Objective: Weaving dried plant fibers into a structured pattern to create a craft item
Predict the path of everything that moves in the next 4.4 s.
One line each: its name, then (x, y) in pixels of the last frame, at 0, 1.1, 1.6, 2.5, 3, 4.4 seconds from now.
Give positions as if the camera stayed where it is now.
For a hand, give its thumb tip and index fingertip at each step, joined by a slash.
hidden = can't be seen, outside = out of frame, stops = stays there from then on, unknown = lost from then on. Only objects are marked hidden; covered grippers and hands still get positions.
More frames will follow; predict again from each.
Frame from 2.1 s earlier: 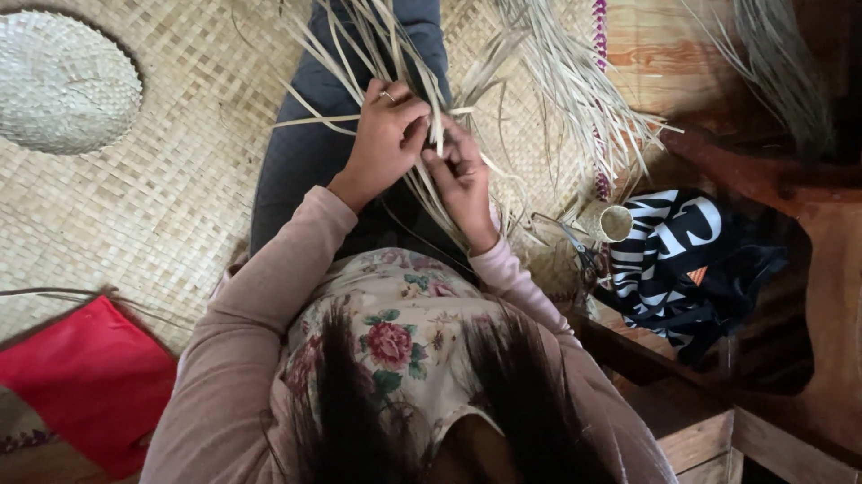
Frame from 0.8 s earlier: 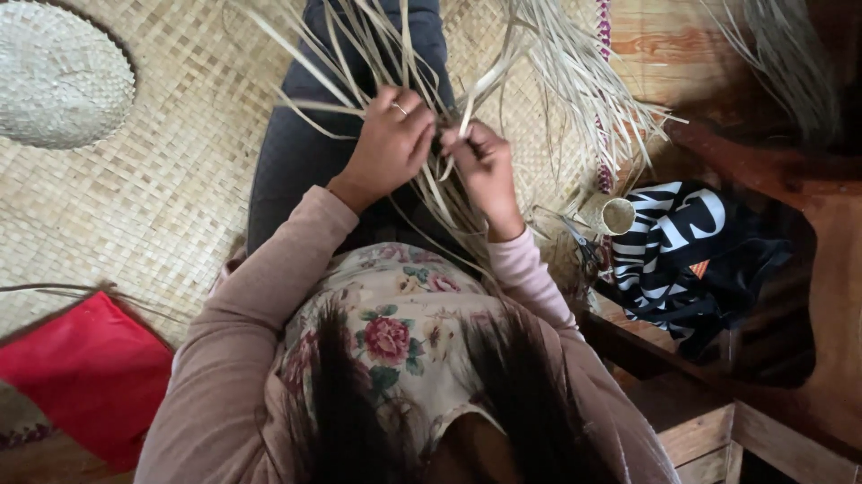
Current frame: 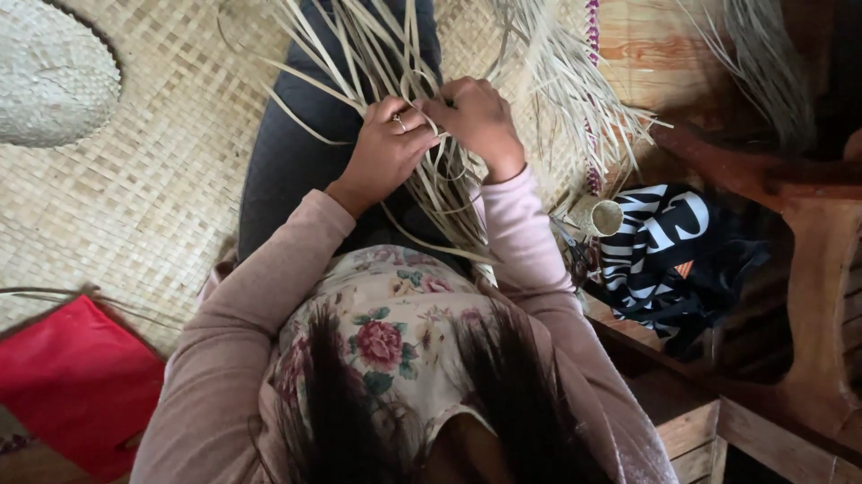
left hand: (434, 145)/(434, 138) (433, 130)/(422, 132) (435, 120)/(416, 132) (435, 136)/(436, 112) (417, 124)/(422, 114) (438, 123)/(427, 137)
right hand: (429, 106)/(443, 125) (471, 139)/(483, 157) (438, 144)/(444, 143) (433, 103)/(444, 112) (430, 155)/(440, 149) (450, 130)/(464, 128)

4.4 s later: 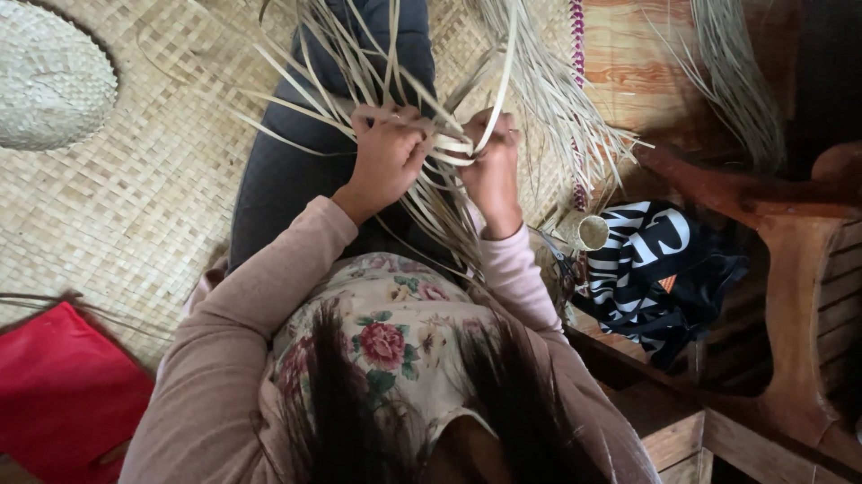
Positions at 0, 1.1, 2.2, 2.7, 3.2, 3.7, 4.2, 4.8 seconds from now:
partly woven bundle of dried fiber strips: (428, 140) (425, 145) (408, 143) (400, 143) (384, 153) (375, 155) (462, 162) (450, 156)
left hand: (433, 132)/(422, 145) (424, 142)/(423, 127) (398, 23)/(391, 16) (454, 184)/(442, 154) (337, 202)/(424, 119) (339, 133)/(356, 104) (456, 43)/(465, 38) (453, 36)/(467, 22)
right hand: (443, 139)/(457, 137) (468, 208)/(497, 202) (430, 205)/(435, 167) (420, 204)/(438, 179) (424, 209)/(452, 169) (422, 254)/(444, 194) (478, 273)/(460, 246) (428, 164)/(504, 119)

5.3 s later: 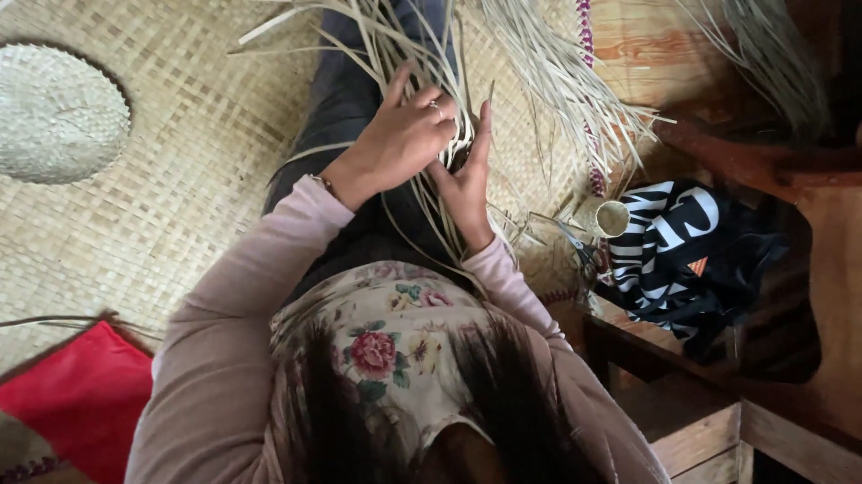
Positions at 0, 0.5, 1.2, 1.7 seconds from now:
partly woven bundle of dried fiber strips: (450, 141) (446, 136) (427, 122) (418, 120)
left hand: (439, 135)/(437, 137) (424, 136)/(417, 131) (427, 135)/(422, 129) (422, 140)/(423, 133)
right hand: (427, 159)/(486, 106) (424, 155)/(488, 96) (417, 107)/(420, 103) (428, 140)/(419, 125)

